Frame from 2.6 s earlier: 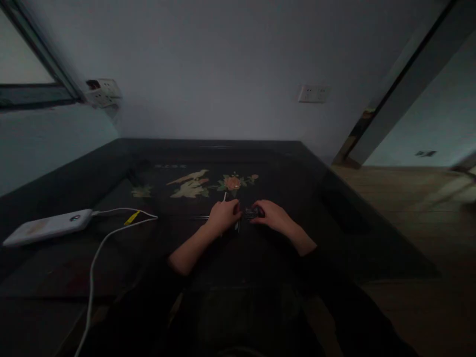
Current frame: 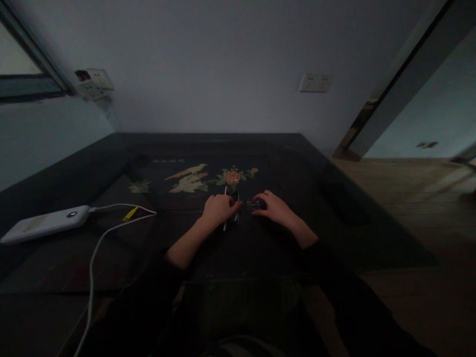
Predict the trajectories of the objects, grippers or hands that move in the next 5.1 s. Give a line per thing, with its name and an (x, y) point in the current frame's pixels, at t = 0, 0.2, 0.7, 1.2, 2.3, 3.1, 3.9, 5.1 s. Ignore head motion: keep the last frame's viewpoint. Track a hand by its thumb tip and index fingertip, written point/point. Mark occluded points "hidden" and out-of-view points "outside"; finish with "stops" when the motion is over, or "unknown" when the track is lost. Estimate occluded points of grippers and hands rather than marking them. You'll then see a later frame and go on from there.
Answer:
left hand: (242, 202)/(231, 210) (242, 206)/(233, 211) (243, 206)/(235, 210) (245, 204)/(236, 209) (219, 182)/(216, 189) (219, 186)/(213, 191) stops
right hand: (254, 213)/(253, 202) (254, 213)/(254, 202) (254, 214)/(254, 202) (254, 214)/(254, 202) (257, 182)/(261, 191) (260, 187)/(267, 191) stops

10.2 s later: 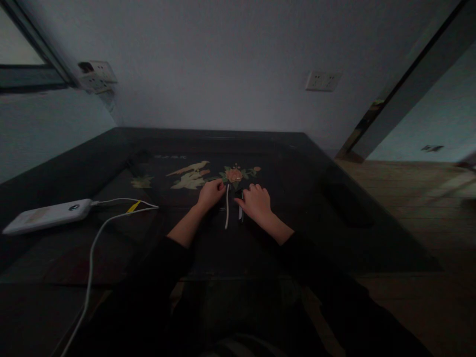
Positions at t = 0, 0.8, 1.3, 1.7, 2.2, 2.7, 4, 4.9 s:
black and white wristband strap: (240, 208) (242, 208) (245, 193) (243, 187) (241, 183) stops
left hand: (224, 188)/(220, 191) (225, 188)/(221, 191) (238, 184)/(239, 180) (246, 193)/(246, 175) (244, 189)/(247, 175) stops
right hand: (235, 199)/(244, 197) (239, 196)/(244, 200) (246, 184)/(246, 187) (246, 182)/(244, 185) (256, 175)/(254, 174) (254, 178)/(252, 176) stops

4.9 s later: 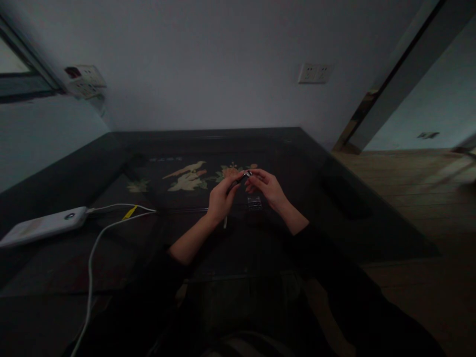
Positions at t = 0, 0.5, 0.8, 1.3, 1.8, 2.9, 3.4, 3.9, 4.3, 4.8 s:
black and white wristband strap: (239, 178) (238, 176) (236, 176) (235, 177) (238, 187) (239, 208) stops
small black fitness tracker module: hidden (250, 171) (251, 171) (251, 171) (252, 172) (251, 172) (251, 172) (246, 184) (245, 188) (245, 189)
left hand: (238, 186)/(243, 174) (237, 184)/(241, 172) (236, 183)/(237, 171) (236, 182)/(237, 184) (239, 192)/(241, 188) (242, 198)/(243, 199) (242, 196)/(242, 199) (243, 189)/(243, 179) (244, 191)/(245, 185) (245, 191)/(246, 186)
right hand: (249, 178)/(247, 173) (251, 176)/(249, 172) (251, 175)/(248, 172) (252, 175)/(248, 171) (252, 175)/(249, 171) (250, 175)/(248, 172) (249, 177)/(248, 173) (250, 183)/(241, 187) (249, 188)/(240, 191) (250, 188)/(239, 190)

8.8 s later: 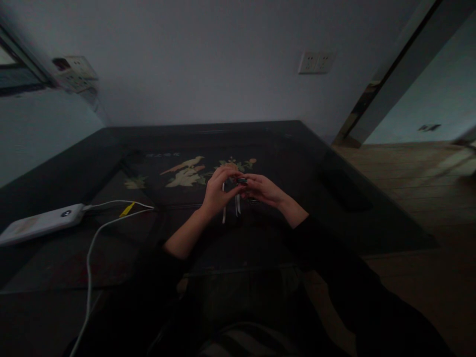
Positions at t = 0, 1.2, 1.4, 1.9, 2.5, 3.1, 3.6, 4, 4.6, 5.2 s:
white wristband strap: (225, 212) (239, 170) (243, 171) (248, 174) (247, 175) (251, 177) (248, 174) (249, 174) (255, 176) (254, 177)
small black fitness tracker module: (242, 180) (260, 163) (262, 161) (264, 161) (264, 163) stops
left hand: (244, 184)/(240, 175) (240, 176)/(243, 183) (245, 180)/(246, 186) (248, 183)/(246, 189) (247, 184)/(245, 190) (250, 188)/(249, 192) (246, 184)/(250, 186) (247, 186)/(250, 187) (251, 189)/(254, 193) (251, 189)/(253, 193)
right hand: (247, 182)/(238, 180) (265, 165)/(255, 165) (268, 164)/(258, 164) (267, 164)/(258, 165) (266, 166)/(258, 168) (265, 166)/(257, 167) (268, 165)/(260, 171) (266, 166)/(259, 169) (265, 166)/(256, 163) (265, 166)/(257, 165)

